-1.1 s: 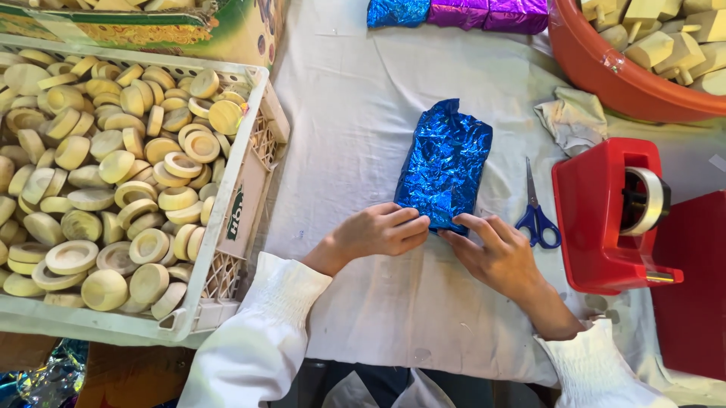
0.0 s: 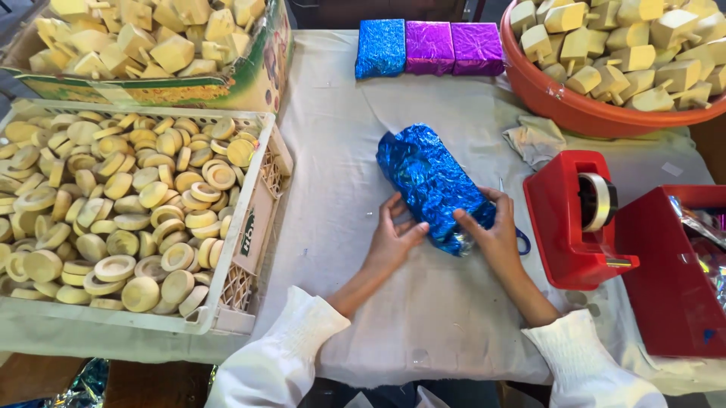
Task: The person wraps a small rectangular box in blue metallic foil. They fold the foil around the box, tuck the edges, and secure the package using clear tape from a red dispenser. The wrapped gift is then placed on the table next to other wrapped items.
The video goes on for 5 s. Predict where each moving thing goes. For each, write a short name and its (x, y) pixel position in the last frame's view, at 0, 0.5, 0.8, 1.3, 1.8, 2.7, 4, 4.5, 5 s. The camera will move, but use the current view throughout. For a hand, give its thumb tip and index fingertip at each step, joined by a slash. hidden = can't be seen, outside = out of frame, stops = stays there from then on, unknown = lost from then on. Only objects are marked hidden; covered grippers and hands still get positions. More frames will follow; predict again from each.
box partly wrapped in blue foil: (437, 188) (450, 207) (443, 204) (440, 208) (439, 210) (435, 219) (439, 218) (437, 220) (435, 224)
left hand: (423, 223)/(396, 193) (454, 217)/(418, 131) (431, 209)/(408, 154) (432, 212)/(421, 175) (428, 173)/(426, 178) (427, 202)/(434, 181) (468, 173)/(473, 162) (466, 170)/(467, 179) (469, 197)/(474, 158)
right hand: (461, 212)/(480, 190) (470, 218)/(471, 134) (469, 198)/(501, 116) (471, 188)/(483, 161) (475, 183)/(473, 179) (463, 203)/(461, 187) (478, 193)/(489, 164) (477, 187)/(470, 179) (468, 196)/(470, 180)

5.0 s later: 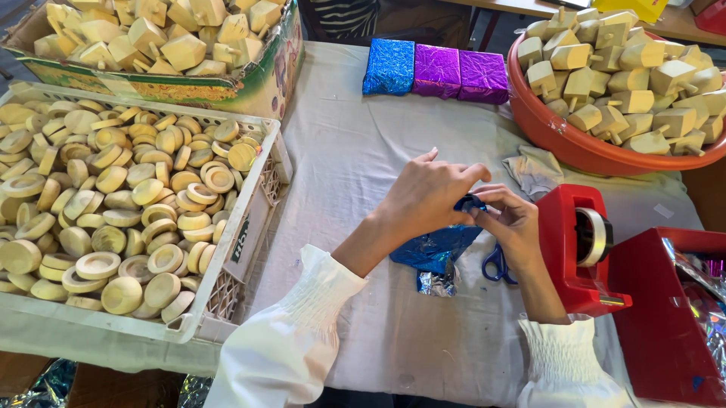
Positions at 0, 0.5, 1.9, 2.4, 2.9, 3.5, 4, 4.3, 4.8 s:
left hand: (477, 216)/(485, 177) (451, 204)/(436, 147) (425, 202)/(432, 194) (436, 219)/(436, 205) (438, 200)/(434, 190) (442, 213)/(443, 186) (437, 204)/(440, 200) (443, 230)/(443, 202) (435, 222)/(435, 202)
right hand: (472, 215)/(476, 200) (468, 213)/(472, 207) (469, 216)/(471, 201) (469, 218)/(469, 209) (472, 219)/(465, 203) (464, 205)/(466, 195) (463, 214)/(462, 200) (465, 212)/(463, 197) (458, 220)/(453, 200)

